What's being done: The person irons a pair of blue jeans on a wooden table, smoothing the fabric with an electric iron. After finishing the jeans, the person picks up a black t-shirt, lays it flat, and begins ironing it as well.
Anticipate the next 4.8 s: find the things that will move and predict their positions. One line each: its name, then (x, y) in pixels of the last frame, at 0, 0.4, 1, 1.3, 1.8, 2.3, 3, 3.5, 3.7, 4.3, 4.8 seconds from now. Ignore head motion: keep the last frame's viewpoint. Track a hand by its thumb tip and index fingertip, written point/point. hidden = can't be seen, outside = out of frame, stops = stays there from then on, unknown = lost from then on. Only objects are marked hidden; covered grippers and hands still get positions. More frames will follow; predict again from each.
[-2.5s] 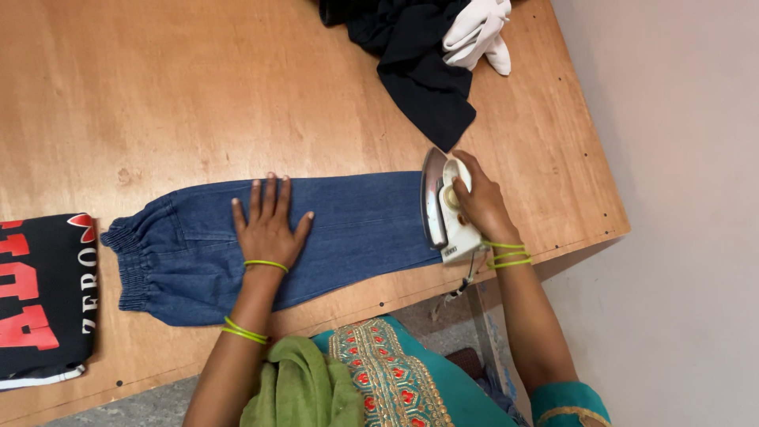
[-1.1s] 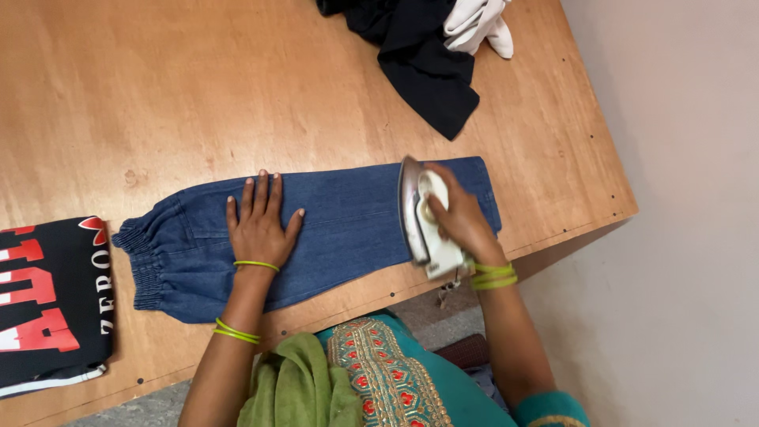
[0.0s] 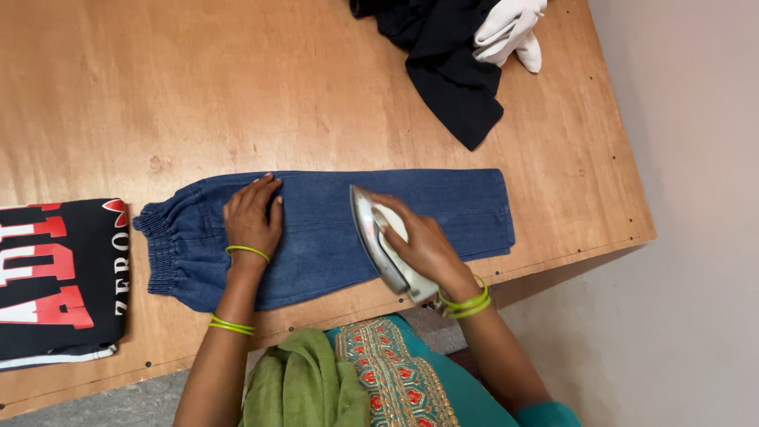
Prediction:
white and steel electric iron: (389, 243) (378, 243) (341, 230) (348, 258) (316, 232) (297, 233) (408, 222) (478, 222) (487, 222) (597, 271) (631, 286)
blue jeans: (326, 234) (326, 234) (326, 234) (326, 234) (326, 234) (326, 234) (326, 234) (326, 234) (325, 221) (355, 215) (435, 211)
left hand: (279, 199)/(277, 181) (279, 200)/(278, 181) (280, 203)/(276, 179) (241, 218)/(219, 188) (203, 202)/(185, 184) (199, 195)/(178, 195) (210, 187)/(187, 183) (204, 208)/(169, 187) (190, 238)/(132, 215) (260, 190)/(238, 187) (497, 193)/(482, 182)
right hand: (380, 230)/(377, 196) (373, 230)/(363, 193) (336, 215)/(317, 176) (348, 250)/(325, 215) (315, 222)/(293, 191) (295, 220)/(270, 192) (413, 203)/(409, 168) (486, 200)/(492, 169) (492, 201)/(500, 169) (611, 262)/(626, 233) (643, 278)/(658, 249)

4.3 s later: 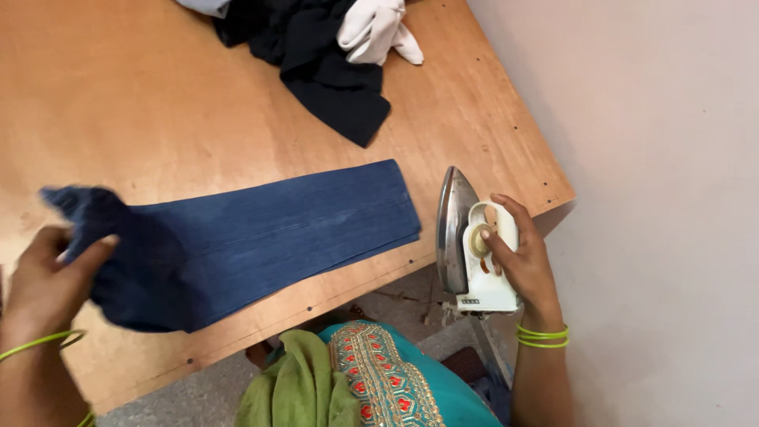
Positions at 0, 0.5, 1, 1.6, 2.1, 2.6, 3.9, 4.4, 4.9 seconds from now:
white and steel electric iron: (473, 247) (510, 254) (485, 237) (361, 208) (375, 278) (322, 219) (282, 245) (284, 272) (349, 239)
blue jeans: (243, 243) (324, 220) (331, 227) stops
left hand: (110, 244)/(90, 245) (375, 189)/(358, 182) (369, 211)/(340, 173) (322, 248)/(276, 212) (296, 245)/(254, 212) (289, 244)/(252, 211) (261, 248)/(241, 214) (233, 237)/(218, 210) (273, 234)/(254, 203)
right hand: (483, 234)/(492, 201) (517, 243)/(527, 211) (491, 226)/(497, 192) (353, 190)/(352, 157) (371, 264)/(372, 223) (314, 197)/(312, 160) (271, 224)/(264, 187) (275, 254)/(265, 215) (346, 216)/(347, 180)

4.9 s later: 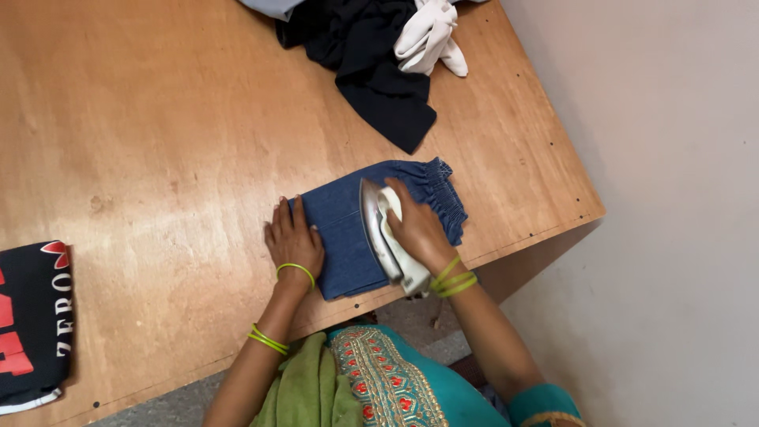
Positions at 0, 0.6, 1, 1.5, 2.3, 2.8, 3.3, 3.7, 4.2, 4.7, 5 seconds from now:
white and steel electric iron: (389, 235) (389, 246) (379, 238) (327, 219) (361, 274) (482, 287) (515, 292) (466, 269) (514, 292) (511, 287) (428, 260)
blue jeans: (375, 227) (370, 227) (294, 239) (284, 239) (284, 239) (327, 197) (333, 173) (313, 200) (456, 129) (293, 218) (290, 215)
left hand: (312, 228)/(296, 197) (324, 253)/(298, 214) (232, 258)/(196, 226) (299, 242)/(269, 210) (237, 235)/(196, 214) (325, 138)/(321, 121) (214, 214)/(243, 208) (248, 202)/(214, 198) (462, 114)/(462, 87) (221, 229)/(177, 209) (278, 217)/(236, 179)
right hand: (388, 212)/(390, 178) (384, 228)/(388, 190) (375, 225)/(378, 181) (314, 201)/(312, 163) (354, 261)/(349, 221) (486, 268)/(500, 236) (522, 274)/(537, 242) (476, 256)/(488, 216) (527, 276)/(545, 245) (520, 268)/(538, 234) (436, 247)/(448, 199)

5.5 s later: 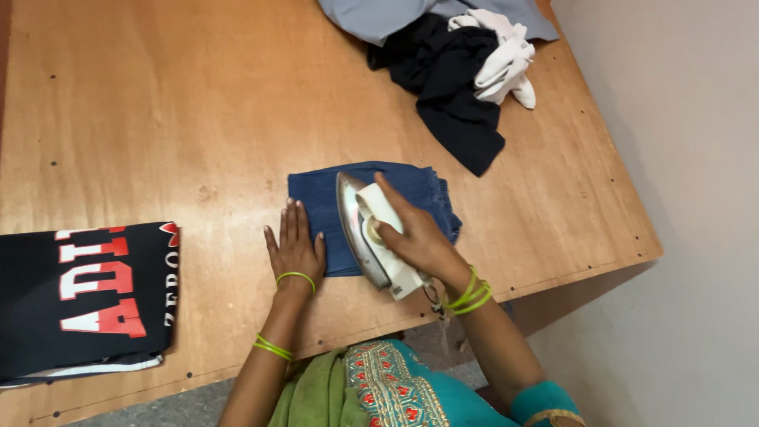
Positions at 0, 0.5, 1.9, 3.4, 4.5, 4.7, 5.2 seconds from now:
white and steel electric iron: (374, 234) (353, 223) (400, 208) (401, 263) (347, 243) (345, 244) (338, 248)
left hand: (320, 235)/(298, 203) (312, 239)/(295, 204) (334, 219)/(323, 188) (324, 217)/(306, 188) (313, 224)/(299, 198) (309, 232)/(288, 206) (302, 265)/(287, 251)
right hand: (380, 227)/(382, 175) (345, 200)/(351, 162) (399, 176)/(403, 149) (397, 237)/(397, 205) (336, 224)/(329, 193) (332, 224)/(324, 194) (320, 232)/(306, 204)

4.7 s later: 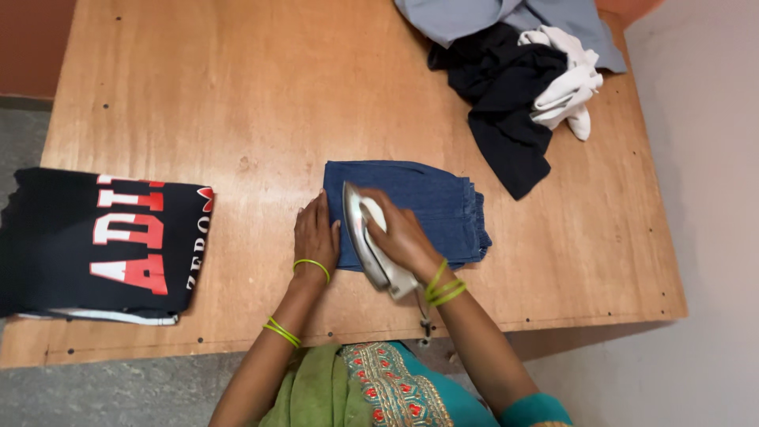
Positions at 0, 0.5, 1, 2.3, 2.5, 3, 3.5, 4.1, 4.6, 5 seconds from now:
white and steel electric iron: (374, 240) (367, 242) (356, 246) (400, 205) (403, 215) (405, 202) (405, 246) (412, 231) (419, 201) (435, 205)
left hand: (336, 220)/(320, 191) (324, 252)/(311, 235) (323, 254)/(311, 235) (367, 212)/(355, 179) (364, 211)/(353, 179) stops
right hand: (364, 217)/(362, 186) (351, 223)/(342, 193) (341, 236)/(320, 208) (396, 166)/(398, 141) (404, 190)/(404, 168) (405, 172)/(407, 150) (399, 230)/(403, 198) (414, 234)/(417, 192) (420, 188)/(431, 149) (437, 190)/(448, 151)

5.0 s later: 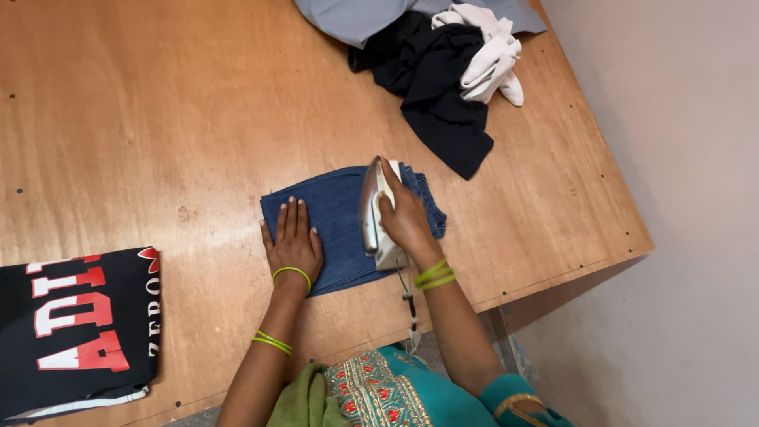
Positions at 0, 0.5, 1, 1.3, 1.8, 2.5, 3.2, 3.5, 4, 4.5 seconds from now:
white and steel electric iron: (382, 213) (405, 220) (401, 233) (386, 223) (392, 268) (359, 231) (339, 240) (332, 250) (331, 264) (312, 232)
left hand: (313, 230)/(299, 201) (312, 230)/(298, 200) (312, 232)/(297, 202) (312, 231)/(298, 202) (310, 230)/(285, 203) (304, 232)/(284, 205) (289, 234)/(274, 208) (280, 237)/(270, 207) (276, 240)/(267, 208) (277, 243)/(265, 210)
right hand: (380, 198)/(383, 156) (403, 216)/(408, 173) (399, 235)/(394, 193) (383, 214)/(377, 170) (392, 272)/(377, 227) (356, 226)/(337, 187) (340, 241)/(312, 203) (331, 251)/(302, 213) (332, 266)/(299, 229) (304, 232)/(273, 192)

